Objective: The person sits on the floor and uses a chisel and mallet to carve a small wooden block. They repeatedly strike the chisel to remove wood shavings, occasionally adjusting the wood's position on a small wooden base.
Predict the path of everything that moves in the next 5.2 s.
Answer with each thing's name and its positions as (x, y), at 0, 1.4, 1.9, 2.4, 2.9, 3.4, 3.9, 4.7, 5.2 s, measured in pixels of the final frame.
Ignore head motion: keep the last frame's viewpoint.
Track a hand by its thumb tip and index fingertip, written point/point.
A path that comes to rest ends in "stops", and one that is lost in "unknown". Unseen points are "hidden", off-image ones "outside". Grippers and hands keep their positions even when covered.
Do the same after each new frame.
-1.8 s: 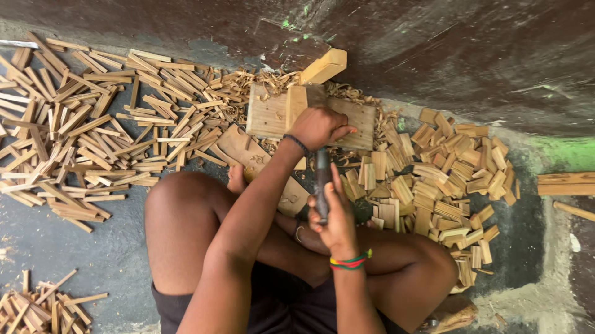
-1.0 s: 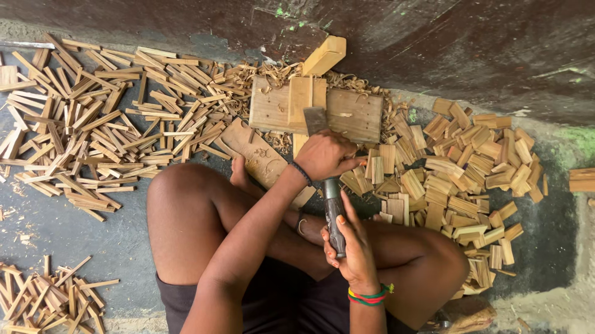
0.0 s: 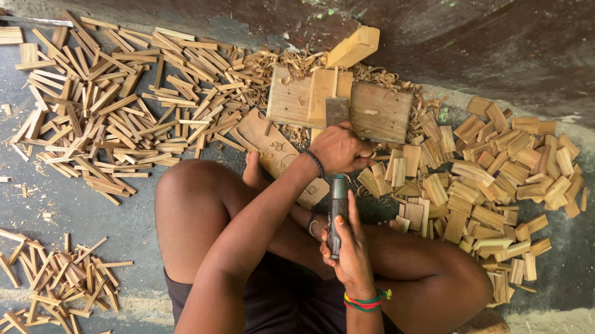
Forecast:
wide chisel with blue neck and dark handle: (338, 181) (354, 143) (344, 148) (432, 163) (379, 169) (374, 159) (378, 147) (397, 144) (406, 156)
long thin wooden strip: (336, 82) (336, 82) (336, 82) (336, 82) (338, 78) (345, 87) (225, 120) (91, 247) (91, 247)
left hand: (371, 163)/(356, 159) (390, 133)/(371, 125) (383, 130)/(370, 123) (347, 104)/(333, 80) (335, 97)/(321, 84) (317, 88)/(315, 82) (216, 129)/(214, 122) (109, 234)/(75, 238) (196, 68)/(187, 59)
right hand: (340, 217)/(350, 193) (349, 175)/(362, 152) (342, 177)/(353, 155) (416, 193)/(435, 178) (371, 204)/(386, 182) (361, 186)/(379, 170) (363, 173)/(382, 157) (383, 170)/(402, 154) (390, 186)/(412, 170)

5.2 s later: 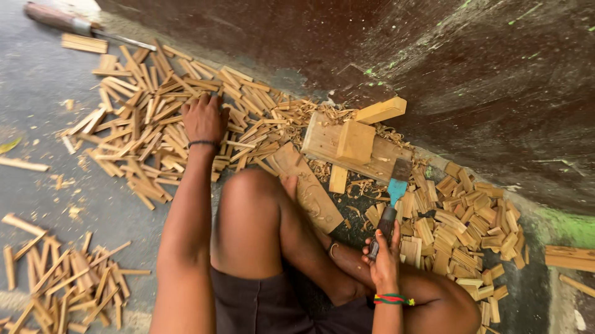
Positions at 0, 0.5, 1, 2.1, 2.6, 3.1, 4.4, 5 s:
wide chisel with blue neck and dark handle: (391, 207) (392, 213) (377, 207) (363, 205) (363, 206) (360, 207) (361, 208) (369, 212)
short thin wooden strip: hidden hidden hidden (343, 141) (344, 136) (345, 139) (333, 128) (341, 129)
left hand: (228, 107)/(222, 98) (229, 121)/(234, 121) (282, 126)/(288, 125) (324, 165)/(338, 130) (334, 165)/(329, 129) (336, 138)/(345, 136) (342, 134)/(320, 133) (325, 160)/(334, 131)
right hand: (378, 231)/(395, 220) (376, 237)/(380, 234) (358, 231)/(362, 230) (341, 227)/(347, 222) (340, 228)/(347, 223) (339, 229)/(345, 224) (338, 231)/(347, 224) (357, 237)/(372, 224)

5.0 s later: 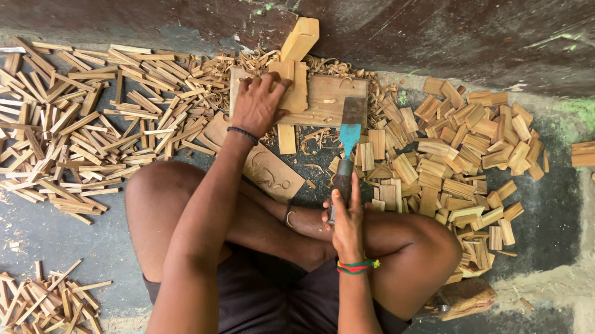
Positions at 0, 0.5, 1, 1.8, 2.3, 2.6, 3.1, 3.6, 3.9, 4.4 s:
wide chisel with blue neck and dark handle: (346, 161) (330, 171) (316, 173) (339, 174) (335, 171) (334, 171) (337, 171) (319, 173) stops
left hand: (288, 115)/(286, 79) (345, 168)/(349, 127) (350, 163)/(331, 156) (269, 76)/(288, 73) (290, 86)/(271, 83) (294, 78)/(274, 88) (294, 69)/(269, 61) (359, 167)/(349, 151) (353, 160)/(339, 152) (351, 159)/(338, 150)
right hand: (336, 191)/(353, 172) (331, 204)/(341, 182) (326, 206)/(329, 184) (341, 204)/(348, 185) (331, 204)/(343, 183) (330, 203)/(343, 184) (333, 203)/(346, 184) (329, 206)/(333, 184) stops

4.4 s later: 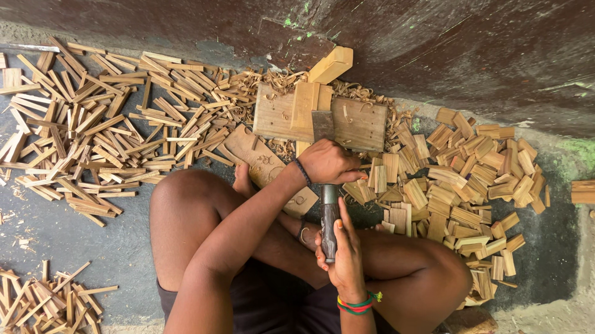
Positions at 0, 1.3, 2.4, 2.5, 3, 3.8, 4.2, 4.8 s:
wide chisel with blue neck and dark handle: (328, 186) (321, 149) (333, 182) (334, 183) (327, 176) (326, 181) (325, 158) (359, 185)
left hand: (363, 178)/(350, 169) (358, 134)/(344, 129) (369, 171)/(353, 165) (370, 170)/(355, 165) (363, 158)/(349, 158) (359, 161)/(348, 161) (356, 136)/(347, 138) (325, 119)/(318, 100)
right hand: (340, 220)/(340, 199) (324, 177)/(331, 158) (340, 212)/(343, 190) (342, 214)/(345, 192) (333, 208)/(338, 186) (328, 216)/(339, 193) (326, 184)/(334, 165) (360, 215)/(367, 197)

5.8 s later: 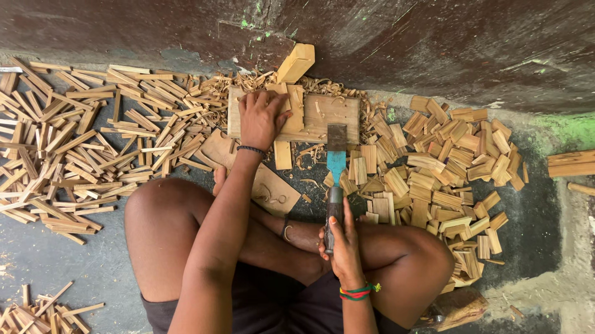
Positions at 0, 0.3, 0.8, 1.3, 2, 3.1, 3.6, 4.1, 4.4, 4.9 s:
wide chisel with blue neck and dark handle: (336, 187) (336, 187) (335, 189) (314, 188) (314, 188) (349, 193) (338, 194) (340, 192) stops
short thin wooden strip: (286, 97) (289, 97) (291, 97) (291, 99) (291, 99) (316, 118) (315, 117) (320, 111) (298, 103) (283, 97)
left hand: (290, 113)/(285, 93) (289, 111)/(288, 97) (290, 113)/(284, 98) (348, 172)/(341, 150) (343, 167)/(325, 165) (303, 115)/(310, 111) (303, 107)/(307, 107) (307, 108)/(311, 98) (291, 116)/(280, 108) (285, 103)/(270, 112)
right hand: (332, 217)/(344, 198) (332, 219)/(344, 199) (331, 221)/(343, 201) (324, 221)/(327, 198) (330, 219)/(327, 198) (346, 224)/(351, 209) (335, 224)/(341, 207) (333, 222)/(342, 207) stops

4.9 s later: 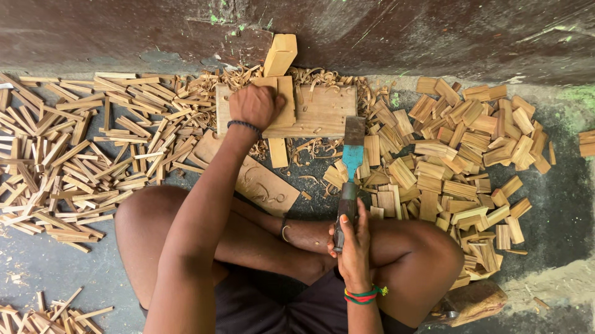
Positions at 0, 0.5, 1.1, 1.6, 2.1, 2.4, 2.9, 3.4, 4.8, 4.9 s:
wide chisel with blue neck and dark handle: (350, 183) (346, 182) (311, 180) (313, 180) (314, 182) (313, 181) (312, 181) (302, 176) (307, 146) (325, 144)
left hand: (283, 93)/(269, 104) (288, 93)/(268, 79) (344, 166)/(328, 158) (346, 167)/(330, 159) (345, 168)/(329, 163) (346, 167)/(332, 160) (343, 156)/(328, 157) (333, 151)/(324, 153) (330, 125)/(320, 121) (314, 129)/(304, 117)
right hand: (344, 215)/(354, 198) (340, 219)/(351, 197) (325, 213)/(324, 192) (330, 215)/(327, 194) (331, 216)/(326, 195) (329, 215)/(325, 194) (325, 215)/(326, 194) (303, 209)/(313, 186) (317, 172)/(319, 154) (334, 175)/(336, 155)

